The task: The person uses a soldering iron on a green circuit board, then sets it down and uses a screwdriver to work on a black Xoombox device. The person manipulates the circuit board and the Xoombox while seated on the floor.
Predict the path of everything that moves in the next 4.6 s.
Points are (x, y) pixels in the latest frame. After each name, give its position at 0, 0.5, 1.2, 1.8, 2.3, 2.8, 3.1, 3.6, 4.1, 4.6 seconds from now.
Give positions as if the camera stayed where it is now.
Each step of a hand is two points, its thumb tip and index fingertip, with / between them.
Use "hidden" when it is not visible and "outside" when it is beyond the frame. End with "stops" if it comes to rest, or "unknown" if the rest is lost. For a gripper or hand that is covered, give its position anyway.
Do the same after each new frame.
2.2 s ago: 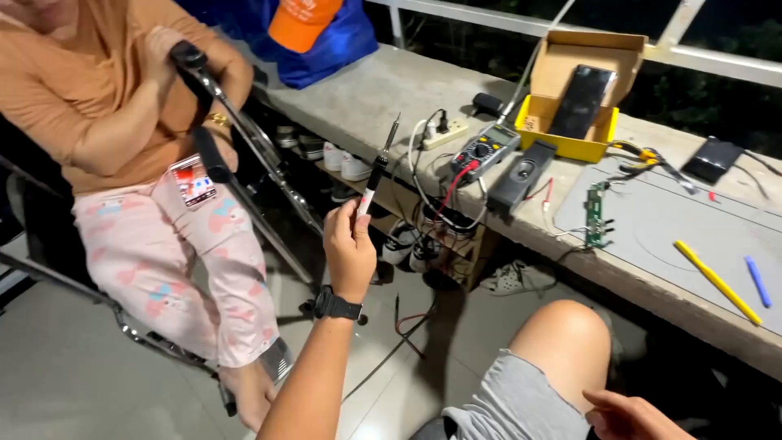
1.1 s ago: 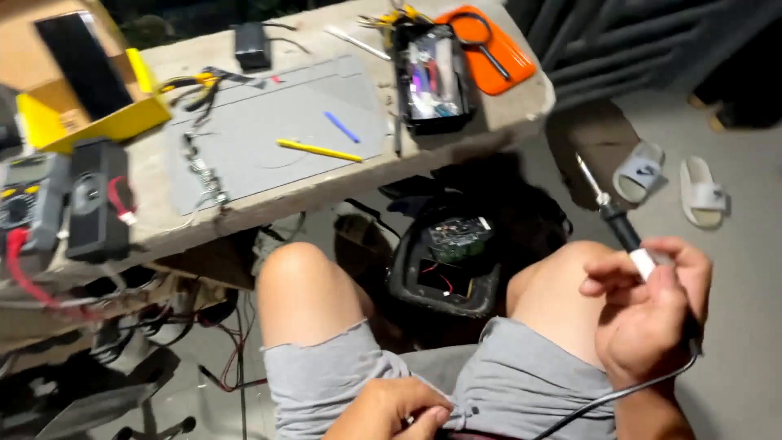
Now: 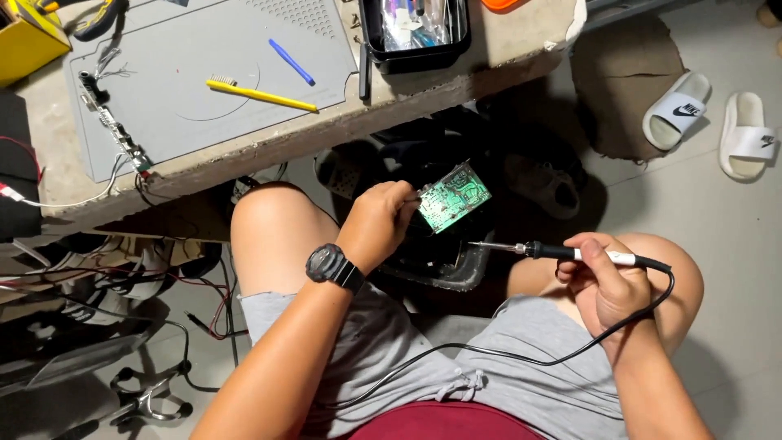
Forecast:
black and white soldering iron: (556, 252) (553, 247) (545, 217) (524, 227) (516, 226) (512, 225) (508, 224) (506, 226) stops
left hand: (408, 199)/(406, 210) (410, 194)/(404, 194) (416, 195)/(416, 193) (423, 206)/(417, 196) (417, 197)/(413, 193) stops
right hand: (587, 240)/(569, 246) (573, 248)/(565, 242) (573, 202)/(558, 210) (537, 208)/(532, 217) (528, 211)/(522, 217) (526, 212)/(522, 217) (522, 211)/(518, 216) (513, 215)/(516, 215) (508, 221)/(512, 216) (507, 220)/(512, 218)

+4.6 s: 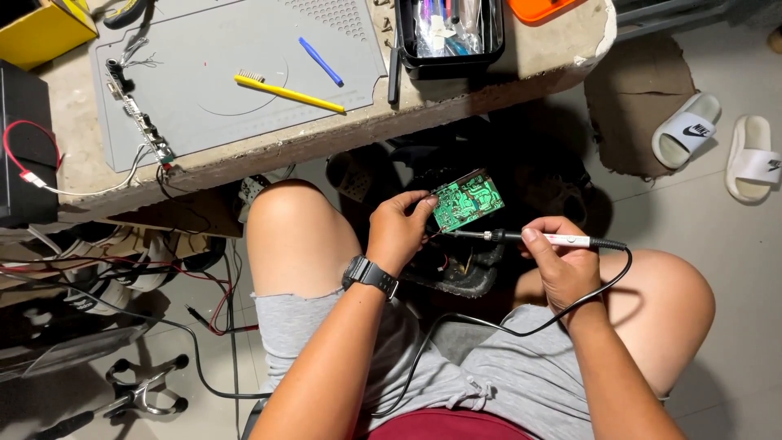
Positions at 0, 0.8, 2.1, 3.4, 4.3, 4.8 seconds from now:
black and white soldering iron: (518, 237) (520, 234) (513, 233) (558, 236) (572, 252) (584, 257)
green circuit board on black panel: (466, 202) (466, 201) (466, 200) (472, 212) (478, 212) (468, 203)
left hand: (433, 199)/(429, 195) (432, 199)/(429, 196) (433, 198)/(430, 194) (428, 212)/(429, 195) (448, 221)/(459, 198) (440, 215)/(432, 224)
right hand: (523, 229)/(528, 226) (532, 223)/(530, 224) (519, 226)/(521, 223) (571, 229)/(570, 226) (590, 244)/(590, 244) (608, 251)/(594, 246)

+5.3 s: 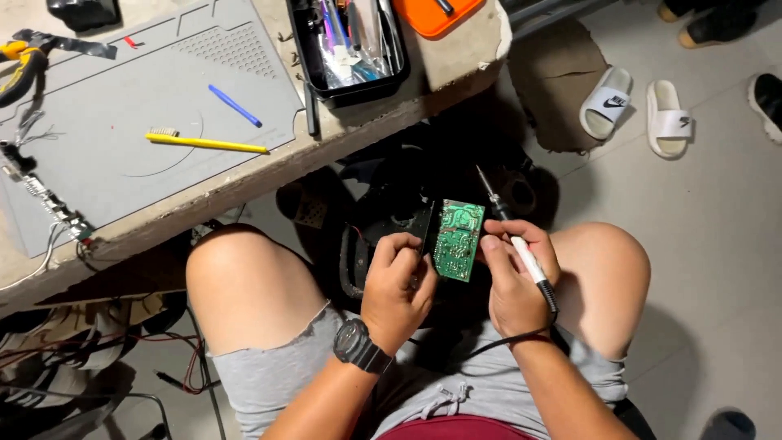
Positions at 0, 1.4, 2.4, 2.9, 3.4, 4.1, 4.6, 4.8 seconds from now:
black and white soldering iron: (511, 230) (535, 266) (517, 261) (513, 262) (512, 256) stops
green circuit board on black panel: (456, 241) (385, 208) (379, 204) stops
left hand: (426, 256)/(417, 277) (378, 232)/(376, 196) (377, 230)/(367, 195) (375, 229)/(364, 193) stops
right hand: (486, 236)/(505, 224) (547, 272)/(538, 255) (529, 262)/(517, 246) (525, 265)/(513, 247) (524, 259)/(513, 241) stops

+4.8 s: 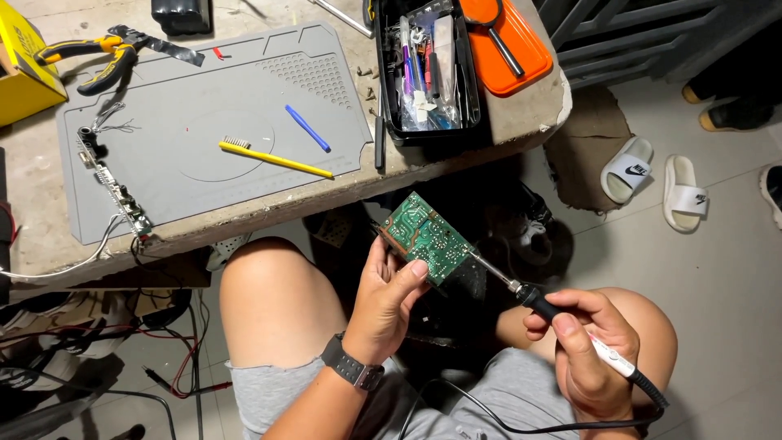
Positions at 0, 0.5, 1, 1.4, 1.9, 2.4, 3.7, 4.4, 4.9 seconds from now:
black and white soldering iron: (550, 312) (550, 312) (552, 314) (551, 315) (558, 319) (553, 321) (548, 325) (556, 324) (532, 335)
green circuit board on black panel: (425, 238) (426, 239) (426, 239) (426, 239) (422, 240) (425, 241) (424, 241) (420, 238) (422, 256)
left hand: (423, 264)/(409, 224) (424, 265)/(410, 225) (425, 265)/(407, 222) (425, 266)/(408, 223) (411, 255)/(417, 223) (424, 270)/(407, 215) (424, 270)/(404, 215) (412, 255)/(414, 222) (384, 248)/(453, 253)
right hand: (561, 317)/(551, 297) (561, 316)/(549, 298) (562, 318)/(551, 300) (561, 319)/(550, 301) (571, 326)/(560, 306) (563, 329)/(555, 308) (561, 331)/(550, 314) (568, 334)/(557, 311) (550, 354)/(542, 320)

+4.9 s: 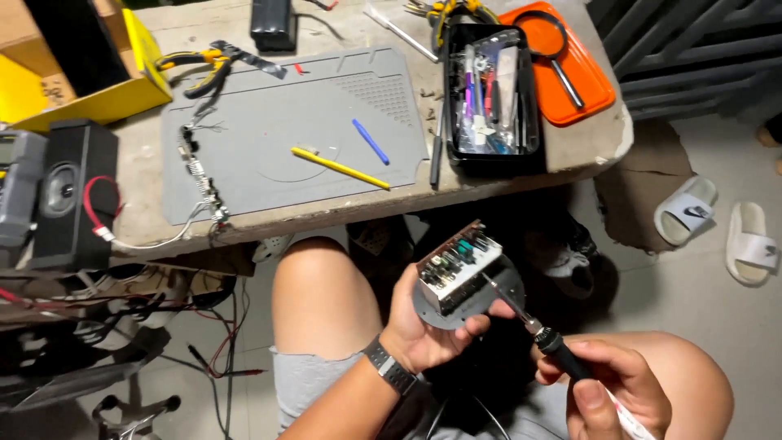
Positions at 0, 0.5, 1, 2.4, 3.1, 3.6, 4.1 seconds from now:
black and white soldering iron: (569, 363) (492, 337) (489, 338) (496, 341) (509, 354) (538, 366) (613, 386)
green circuit board on black panel: (462, 271) (462, 273) (463, 273) (459, 275) (458, 278) (457, 277) (470, 258)
left hand: (426, 259)/(494, 273) (437, 266)/(477, 276) (434, 265)/(491, 281) (435, 262)/(476, 274) (434, 262)/(490, 287) (428, 261)/(482, 294) (450, 283)/(439, 229)
right hand: (587, 385)/(581, 350) (473, 357)/(472, 339) (470, 355)/(470, 339) (478, 359)/(481, 342) (495, 370)/(494, 357) (534, 390)/(529, 367) (621, 395)/(625, 373)

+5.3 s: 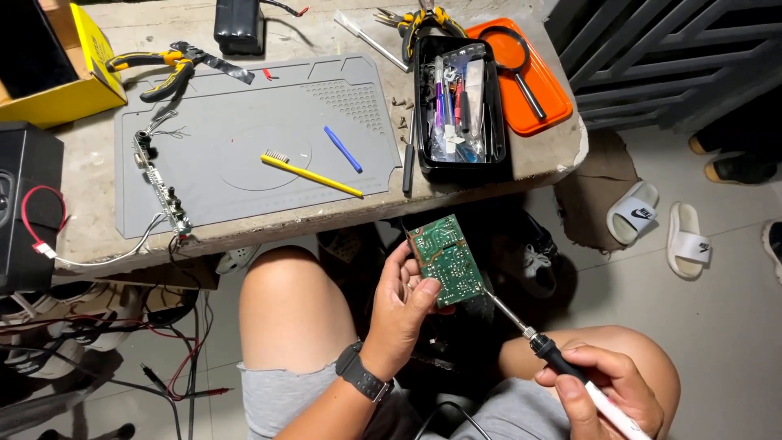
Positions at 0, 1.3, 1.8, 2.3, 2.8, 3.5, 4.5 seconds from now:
black and white soldering iron: (563, 365) (565, 365) (559, 361) (558, 359) (598, 310) (456, 57) (332, 125)
green circuit board on black panel: (445, 260) (445, 262) (445, 261) (445, 261) (435, 259) (249, 254) (215, 261)
left hand: (433, 283)/(417, 237) (434, 285)/(416, 237) (435, 284)/(416, 238) (434, 284)/(415, 237) (423, 281)/(414, 238) (220, 297)/(279, 267) (184, 296)/(214, 240)
right hand: (567, 373)/(570, 353) (569, 373)/(572, 350) (562, 369)/(565, 348) (559, 368)/(562, 348) (601, 318)/(592, 293) (440, 41)/(446, 9) (307, 134)/(310, 114)

